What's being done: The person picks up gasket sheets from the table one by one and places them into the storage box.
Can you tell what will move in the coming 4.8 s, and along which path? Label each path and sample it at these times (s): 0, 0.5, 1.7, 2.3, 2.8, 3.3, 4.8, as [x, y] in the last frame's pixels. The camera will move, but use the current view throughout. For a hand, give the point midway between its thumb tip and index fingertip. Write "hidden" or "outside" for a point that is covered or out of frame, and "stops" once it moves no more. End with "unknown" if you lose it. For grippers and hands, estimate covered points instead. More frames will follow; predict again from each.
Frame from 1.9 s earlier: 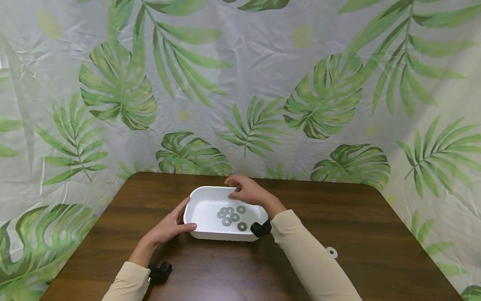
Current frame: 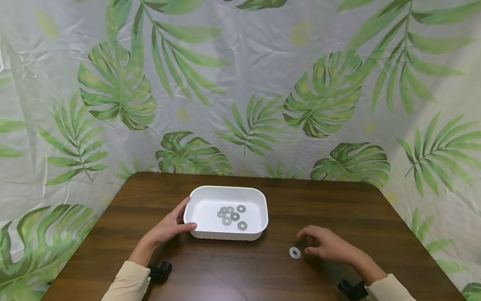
gray metal ring gasket: [295, 253] [295, 253] [293, 249] [293, 248] [293, 248] [275, 232] [227, 203]
right hand: [303, 243] [298, 249] [295, 248] [294, 249] [294, 249] [277, 234] [229, 204]

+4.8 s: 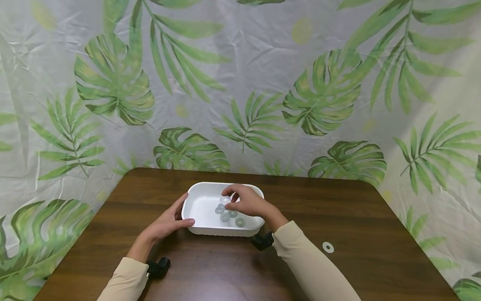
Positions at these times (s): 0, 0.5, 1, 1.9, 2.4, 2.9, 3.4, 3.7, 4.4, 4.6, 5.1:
gray metal ring gasket: [225, 200] [219, 205] [217, 206] [219, 225] stops
right hand: [227, 201] [221, 205] [219, 207] [246, 216] [290, 220] [315, 227] [317, 236] [318, 243] [326, 242] stops

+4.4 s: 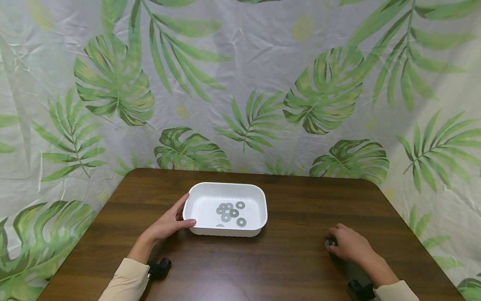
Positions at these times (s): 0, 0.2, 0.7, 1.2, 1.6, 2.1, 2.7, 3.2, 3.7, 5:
gray metal ring gasket: [330, 244] [330, 243] [330, 241] [328, 241] [329, 241] [329, 242] [327, 237] [311, 212] [283, 194] [254, 195]
right hand: [328, 242] [330, 241] [330, 239] [328, 240] [329, 240] [329, 242] [327, 238] [311, 213] [285, 194] [253, 195]

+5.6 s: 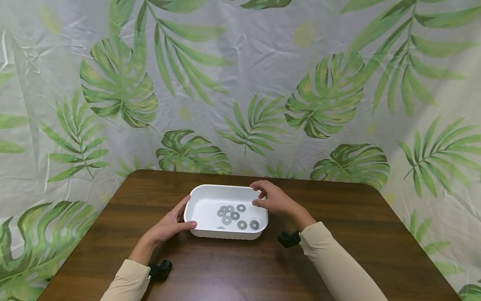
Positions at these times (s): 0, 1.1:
right hand: [255, 194] [294, 221]

